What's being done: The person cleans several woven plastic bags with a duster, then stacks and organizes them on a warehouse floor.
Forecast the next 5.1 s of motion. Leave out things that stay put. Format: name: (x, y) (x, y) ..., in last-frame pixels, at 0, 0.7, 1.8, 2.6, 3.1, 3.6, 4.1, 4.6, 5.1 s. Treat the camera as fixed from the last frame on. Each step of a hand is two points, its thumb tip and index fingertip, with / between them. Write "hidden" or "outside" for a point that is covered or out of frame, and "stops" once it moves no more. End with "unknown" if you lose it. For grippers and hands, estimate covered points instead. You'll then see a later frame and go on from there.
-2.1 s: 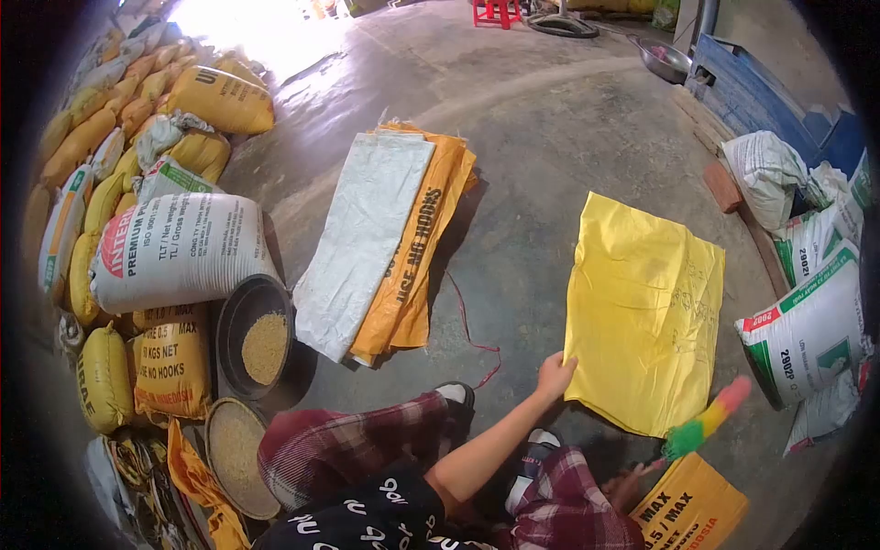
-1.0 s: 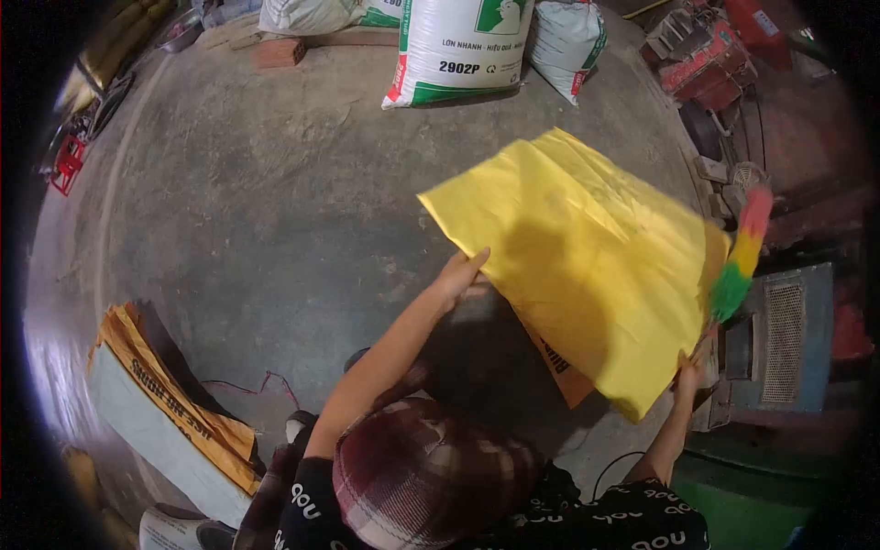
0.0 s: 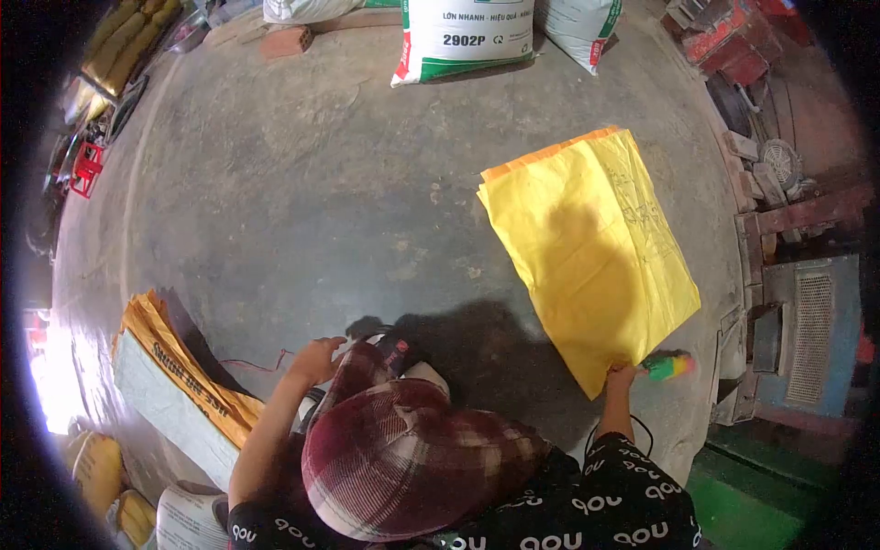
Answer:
multicolored feather duster: (663, 368) (524, 162) (471, 154) (442, 212) (421, 257) (430, 229) (319, 215) (228, 254) (218, 109)
yellow woven bag: (591, 254) (495, 224) stops
white woven flour bag with red print: (168, 410) (168, 410) (168, 410) (168, 410) (168, 410) (168, 410) (178, 419) (141, 450) (168, 282)
left hand: (343, 355)/(342, 341) (331, 350)/(326, 332) (297, 353)/(290, 337) (295, 347)/(288, 333) (289, 351)/(283, 336) (222, 432)/(218, 426) (253, 482)/(239, 482) (111, 497)/(111, 494) (142, 418)/(153, 413)
right hand: (635, 356)/(627, 354) (511, 248)/(529, 243) (514, 222)/(523, 222) (511, 269)/(522, 267) (496, 281)/(509, 274) (501, 258)/(516, 253) (396, 224)/(416, 225) (301, 278)/(314, 298) (293, 211)/(296, 237)

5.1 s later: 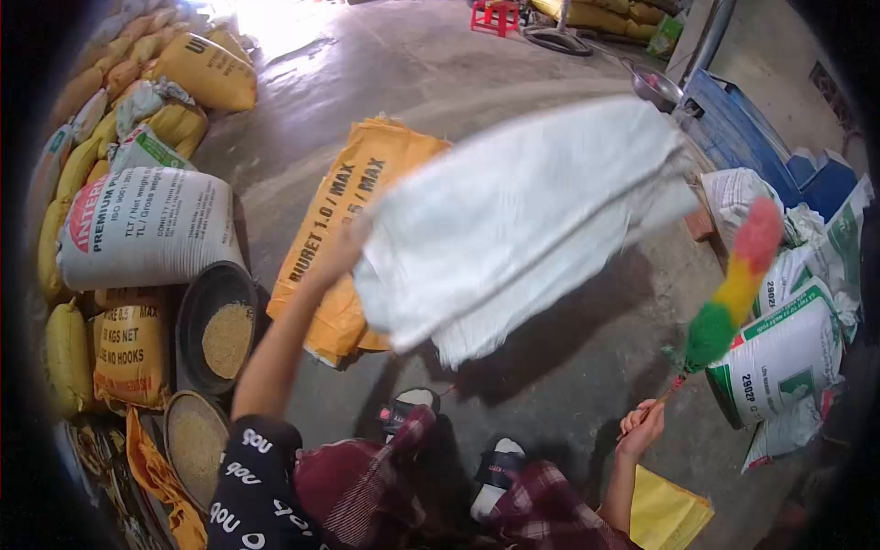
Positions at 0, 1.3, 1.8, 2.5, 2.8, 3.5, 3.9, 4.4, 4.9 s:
multicolored feather duster: (726, 305) (640, 332) (729, 331) (570, 325) (563, 330) (505, 385) (578, 348) (526, 348) (507, 373)
white woven flour bag with red print: (523, 227) (515, 350) (564, 318) (519, 303) (510, 306) (518, 305) (518, 303) (516, 304) (518, 311)
left hand: (369, 222)/(373, 232) (457, 399)/(466, 377) (496, 283)/(496, 293) (439, 364)/(434, 367) (426, 356)/(421, 356) (419, 340)/(417, 333) (415, 337)/(415, 328) (412, 337)/(411, 330) (408, 339)/(409, 330)
right hand: (664, 402)/(642, 407) (621, 410)/(615, 417) (670, 412)/(656, 418) (583, 399)/(583, 403) (581, 408)/(584, 413) (593, 403)/(597, 409) (611, 408)/(612, 415) (593, 387)/(597, 390) (584, 396)/(588, 395)

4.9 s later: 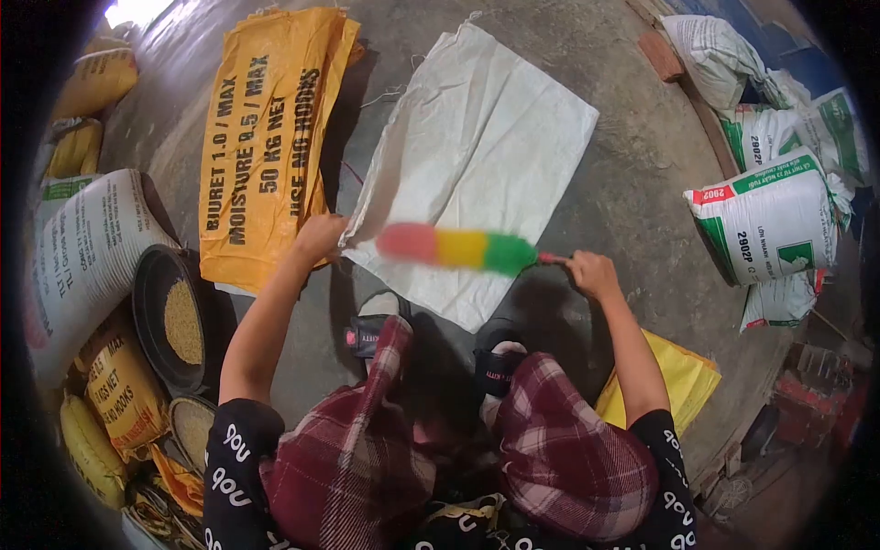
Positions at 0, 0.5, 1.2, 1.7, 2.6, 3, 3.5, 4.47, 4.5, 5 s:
multicolored feather duster: (474, 249) (470, 167) (437, 167) (579, 141) (657, 239) (501, 232) (673, 252) (454, 222) (459, 212) (735, 215)
white woven flour bag with red print: (470, 172) (460, 184) (456, 183) (452, 174) (533, 169) (526, 191) (529, 197) (523, 200) (524, 200) (562, 197)
left hand: (348, 243)/(346, 232) (340, 216)/(326, 223) (340, 224)/(332, 235) (337, 220)/(330, 230) (459, 260)/(468, 248) (445, 291)/(456, 281) (435, 286)/(446, 279) (426, 298)/(440, 289) (427, 298)/(439, 289) (524, 313)/(530, 292)
right hand: (572, 262)/(576, 260) (560, 224)/(561, 224) (525, 204)/(532, 208) (590, 213)/(587, 229) (661, 298)/(649, 317) (558, 326)/(559, 333) (648, 311)/(651, 301) (557, 259)/(559, 264) (555, 258)/(557, 262) (696, 307)/(679, 321)

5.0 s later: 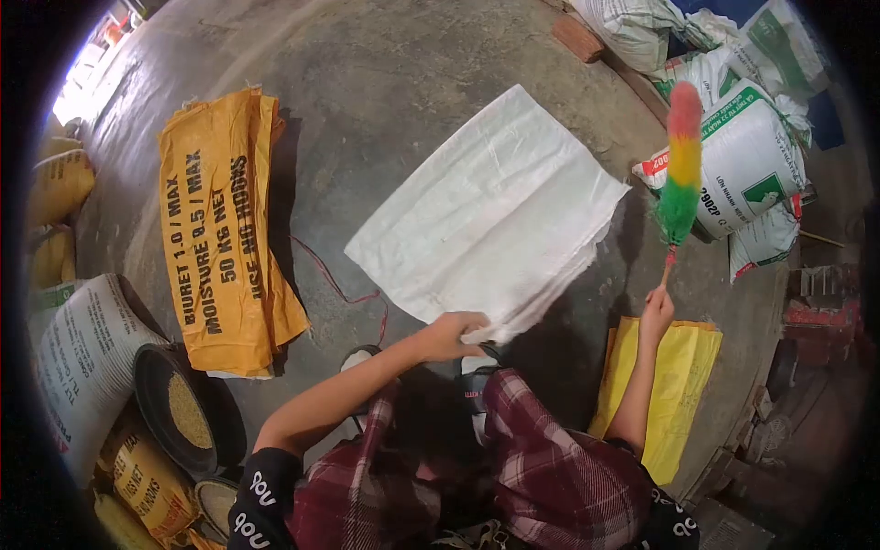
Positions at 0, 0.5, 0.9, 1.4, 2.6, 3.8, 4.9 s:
multicolored feather duster: (681, 179) (558, 208) (431, 317) (353, 323) (422, 165) (581, 143) (565, 237)
white woven flour bag with red print: (492, 220) (456, 189) (392, 192) (409, 207) (424, 230) (443, 233) hidden
left hand: (482, 342)/(485, 320) (288, 179)/(295, 159) (201, 276)/(195, 267) (279, 346)/(286, 347) (323, 398)/(316, 405) (331, 399)/(329, 404) unknown
right hand: (664, 285)/(650, 303) (569, 324)/(561, 339) (531, 337)/(536, 342) (459, 350)/(466, 350) (497, 248)/(499, 252) (590, 204)/(585, 217) (586, 317)/(587, 326)

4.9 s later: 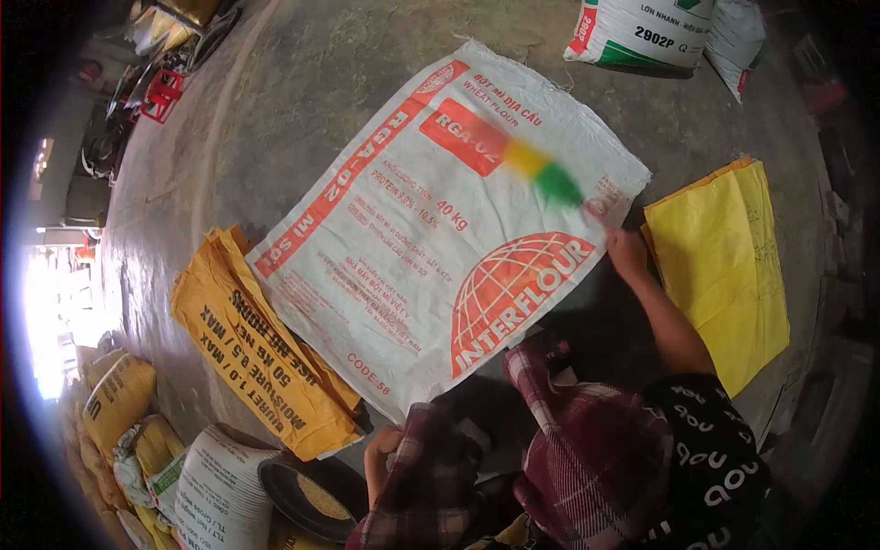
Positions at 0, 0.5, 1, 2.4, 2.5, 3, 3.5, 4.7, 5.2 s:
multicolored feather duster: (536, 169) (506, 326) (633, 166) hidden hidden (644, 124) (548, 164) (542, 91) (541, 97)
white woven flour bag with red print: hidden hidden (445, 227) (452, 200) (455, 199) (471, 189) (460, 198) (419, 181) (413, 172)
right hand: (604, 234)/(613, 240) (610, 322)/(618, 324) (650, 252)/(650, 266) (585, 289)/(587, 301) (601, 277)/(597, 299) (619, 233)/(620, 244) (602, 270)/(594, 279) (596, 191)/(604, 194) (586, 178)/(600, 167)

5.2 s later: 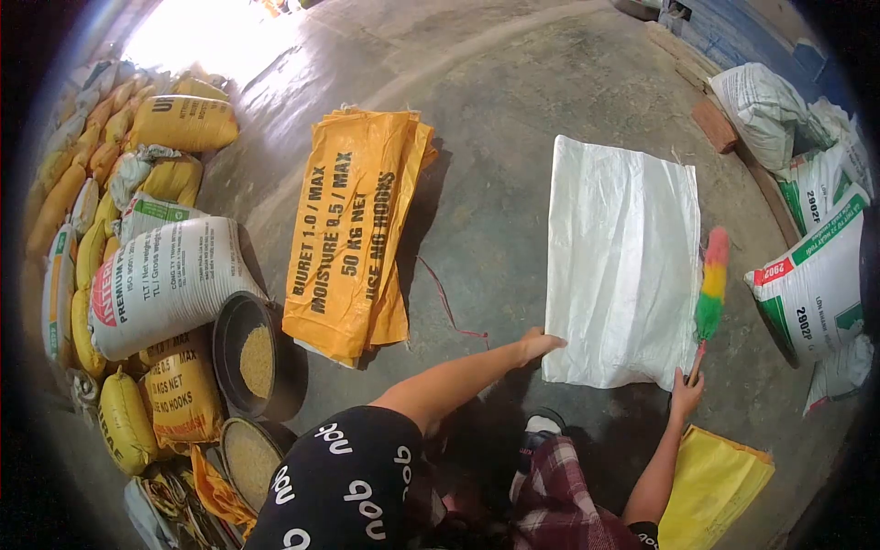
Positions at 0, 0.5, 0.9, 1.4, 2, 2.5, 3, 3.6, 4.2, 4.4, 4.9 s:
multicolored feather duster: (712, 291) (721, 277) hidden (725, 528) (663, 475) (691, 522) (629, 523) (626, 499) (683, 437) (680, 352) (535, 293)
white woven flour bag with red print: (622, 264) (662, 296) (747, 538) (703, 548) outside outside outside outside stops
left hand: (564, 342)/(560, 337) (572, 365)/(571, 356) outside outside/(580, 535) (579, 532)/(580, 513) outside outside unknown

